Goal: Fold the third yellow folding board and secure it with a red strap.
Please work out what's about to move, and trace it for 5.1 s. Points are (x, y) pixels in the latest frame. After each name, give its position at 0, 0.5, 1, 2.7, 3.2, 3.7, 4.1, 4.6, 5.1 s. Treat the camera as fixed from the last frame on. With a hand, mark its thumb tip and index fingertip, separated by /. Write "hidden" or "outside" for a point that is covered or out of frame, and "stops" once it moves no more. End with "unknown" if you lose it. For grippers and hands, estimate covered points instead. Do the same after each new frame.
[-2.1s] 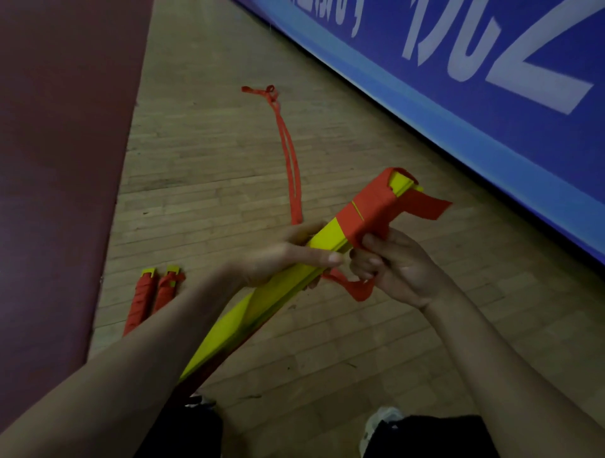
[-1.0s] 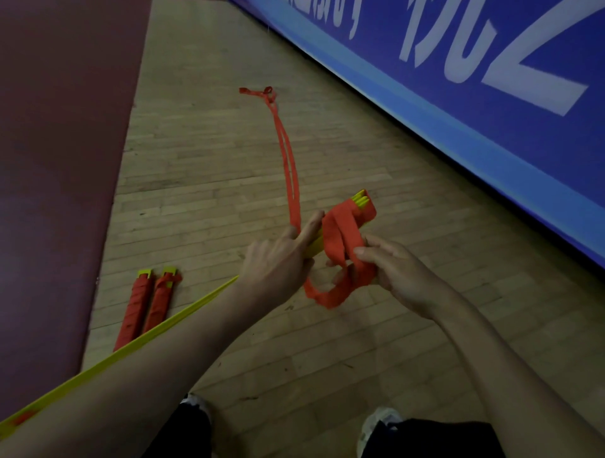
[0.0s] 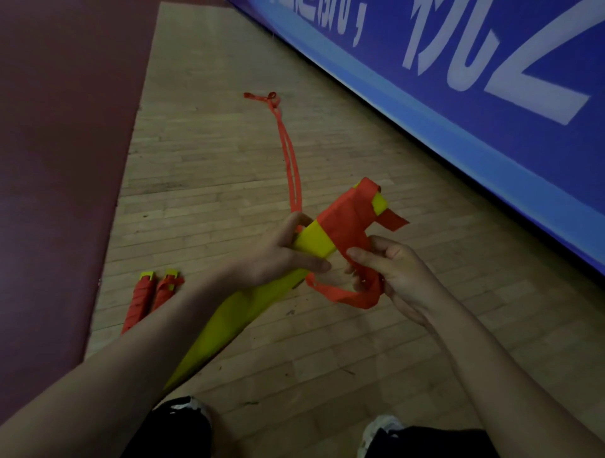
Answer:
yellow folding board: (279, 281) (294, 291) (321, 261) hidden (324, 242) (317, 250) (306, 240) (298, 241) (277, 271)
long red strap: (364, 283) (365, 301) (363, 285) (365, 294) (360, 279) (357, 277) (351, 275) (352, 268) (363, 265)
left hand: (331, 266)/(321, 230) (333, 278)/(334, 286) (343, 279)/(325, 257) unknown
right hand: (346, 253)/(345, 255) (346, 265)/(347, 261) (362, 219)/(365, 232) (350, 265)/(350, 263) (365, 218)/(372, 228) (352, 235)/(339, 243) (340, 260)/(339, 247) (339, 255)/(341, 245) (345, 249)/(340, 249)

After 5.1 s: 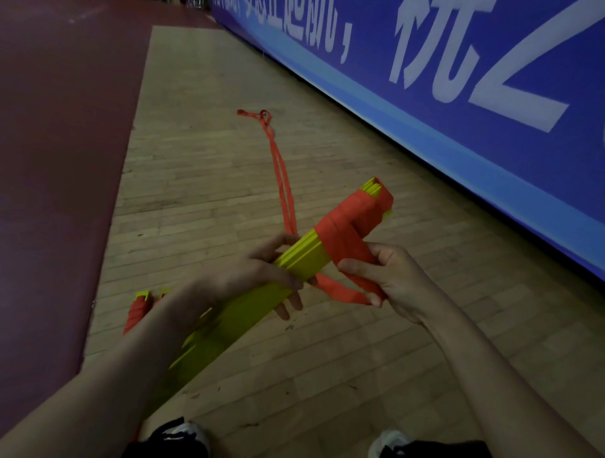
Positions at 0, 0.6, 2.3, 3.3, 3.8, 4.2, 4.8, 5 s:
yellow folding board: (274, 288) (288, 295) (305, 282) (295, 280) (316, 282) (323, 274) (316, 261) (306, 255)
long red strap: (359, 279) (362, 310) (363, 294) (381, 295) (374, 310) (368, 299) (371, 291) (373, 290)
left hand: (303, 291)/(316, 250) (320, 289)/(347, 275) (342, 270)/(337, 266) (330, 256)/(321, 267) (339, 271)/(331, 303) (348, 307)/(344, 247) (315, 275)/(326, 243) (310, 270)/(318, 235)
right hand: (340, 263)/(336, 263) (351, 266)/(368, 286) (349, 239)/(351, 245) (353, 252)/(370, 258) (375, 259)/(349, 244) (373, 232)/(384, 249) (355, 250)/(351, 259) (352, 260)/(349, 262)

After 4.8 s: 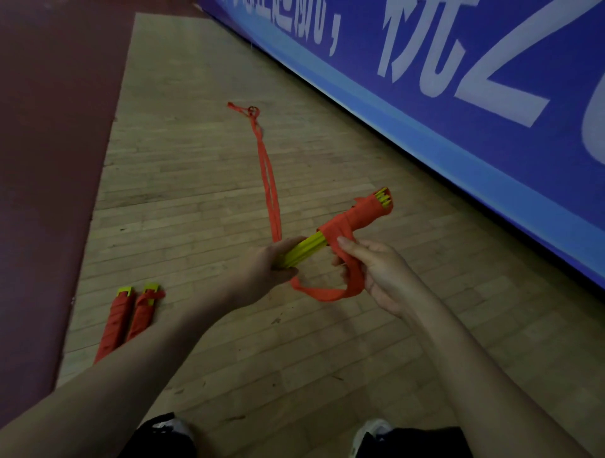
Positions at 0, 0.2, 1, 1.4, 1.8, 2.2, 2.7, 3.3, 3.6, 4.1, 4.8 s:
yellow folding board: (298, 253) (287, 247) (293, 270) (303, 262) (302, 247) (292, 249) (286, 240) (228, 267) (231, 263) (270, 238) (282, 255)
long red strap: (352, 281) (353, 281) (354, 296) (350, 294) (356, 284) (354, 283) (353, 284) (351, 292) (348, 281) (339, 289) (343, 282)
left hand: (296, 267)/(308, 234) (292, 262)/(300, 227) (312, 263)/(332, 258) (329, 300)/(325, 253) (297, 270)/(304, 214) (287, 274)/(296, 222) (293, 266)/(304, 218) (273, 253)/(289, 205) (270, 255)/(286, 205) (275, 265)/(291, 210) (276, 290)/(298, 275)
right hand: (336, 241)/(332, 250) (333, 251)/(329, 253) (352, 240)/(323, 222) (357, 222)/(369, 246) (340, 228)/(345, 238) (329, 249)/(332, 248) (343, 222)/(338, 231) (330, 231)/(332, 252) (332, 229)/(324, 255) (319, 241)/(320, 249) (326, 240)/(331, 243)

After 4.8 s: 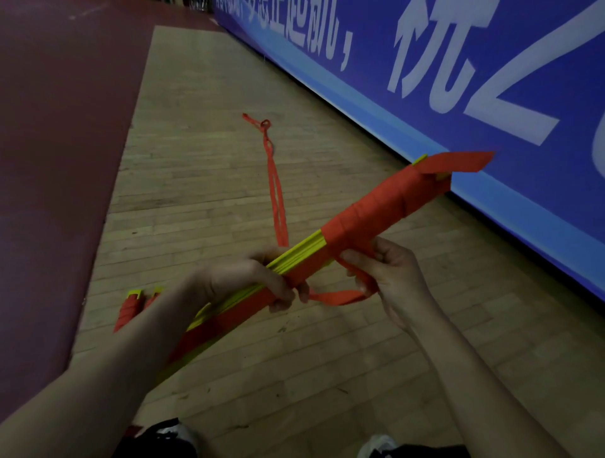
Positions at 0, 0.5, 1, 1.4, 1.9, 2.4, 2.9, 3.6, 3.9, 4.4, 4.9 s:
yellow folding board: (298, 264) (301, 271) (312, 260) (307, 254) (315, 280) (334, 276) (312, 265) (325, 265) (326, 274) (324, 266) (300, 253)
long red strap: (357, 293) (355, 300) (371, 289) (369, 293) (374, 301) (375, 301) (378, 289) (379, 306) (365, 305) (366, 301) (361, 296)
left hand: (291, 298)/(312, 285) (324, 290)/(328, 274) (318, 280)/(325, 221) (316, 272)/(320, 227) (329, 287)/(348, 292) (332, 303)/(353, 236) (311, 288)/(326, 222) (337, 291)/(348, 270) (333, 308)/(324, 263) (321, 286)/(334, 228) (315, 276)/(317, 222)
right hand: (342, 251)/(346, 254) (351, 241)/(352, 259) (356, 245)/(350, 262) (344, 255)/(344, 261) (359, 254)/(361, 258) (364, 239)/(374, 253) (356, 257)/(359, 258) (373, 234)/(369, 245) (351, 236)/(360, 258) (356, 233)/(368, 254) (338, 243)/(338, 247)

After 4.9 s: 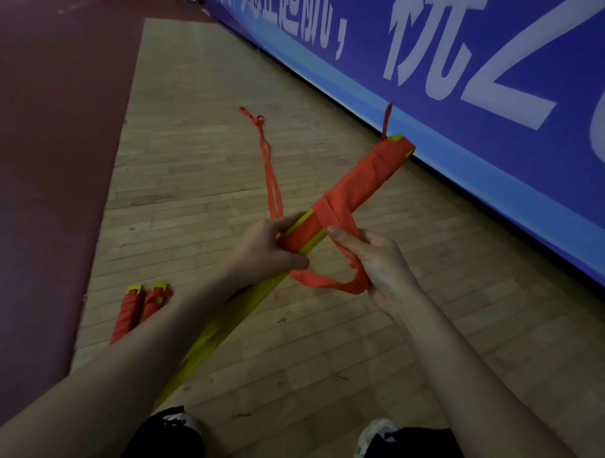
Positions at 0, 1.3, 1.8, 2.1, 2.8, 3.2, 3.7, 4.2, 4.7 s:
yellow folding board: (295, 242) (321, 260) (318, 250) (304, 243) (329, 250) (334, 254) (322, 239) (314, 229) (351, 215)
long red strap: (355, 281) (364, 284) (365, 278) (366, 280) (356, 288) (364, 278) (373, 271) (365, 274) (367, 283)
left hand: (309, 263)/(311, 211) (324, 284)/(318, 242) (318, 278)/(311, 247) (316, 267)/(323, 235) (331, 278)/(337, 272) (336, 273)/(321, 246) (324, 261)/(317, 248) (318, 254)/(316, 242) (330, 255)/(344, 266)
right hand: (332, 229)/(332, 234) (348, 224)/(348, 234) (339, 230)/(342, 239) (340, 224)/(344, 232) (351, 223)/(355, 233) (365, 211)/(371, 225) (360, 214)/(361, 231) (347, 226)/(355, 232) (371, 218)/(354, 216)

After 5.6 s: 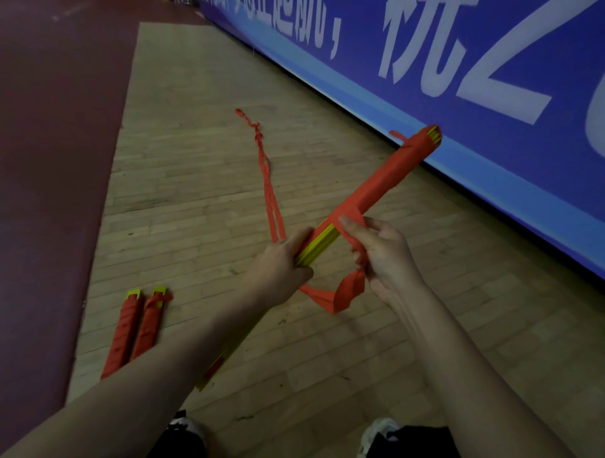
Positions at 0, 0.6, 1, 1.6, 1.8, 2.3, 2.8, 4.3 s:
yellow folding board: (321, 238) (331, 232) (329, 240) (313, 244) (321, 247) (334, 217) (342, 223) (347, 219)
long red strap: (350, 285) (349, 284) (345, 281) (360, 277) (360, 278) (351, 280) (354, 284) (365, 283)
left hand: (312, 269)/(313, 222) (316, 281)/(332, 275) (331, 293)/(324, 253) (296, 282)/(293, 250) (304, 286)/(300, 255) (313, 290)/(318, 266) (327, 288)/(325, 258) (328, 285)/(321, 277)
right hand: (340, 217)/(344, 217) (346, 220)/(344, 223) (343, 219)/(349, 228) (339, 232)/(335, 244) (339, 230)/(340, 235) (347, 223)/(347, 217) (338, 219)/(338, 225) (348, 227)/(343, 226)

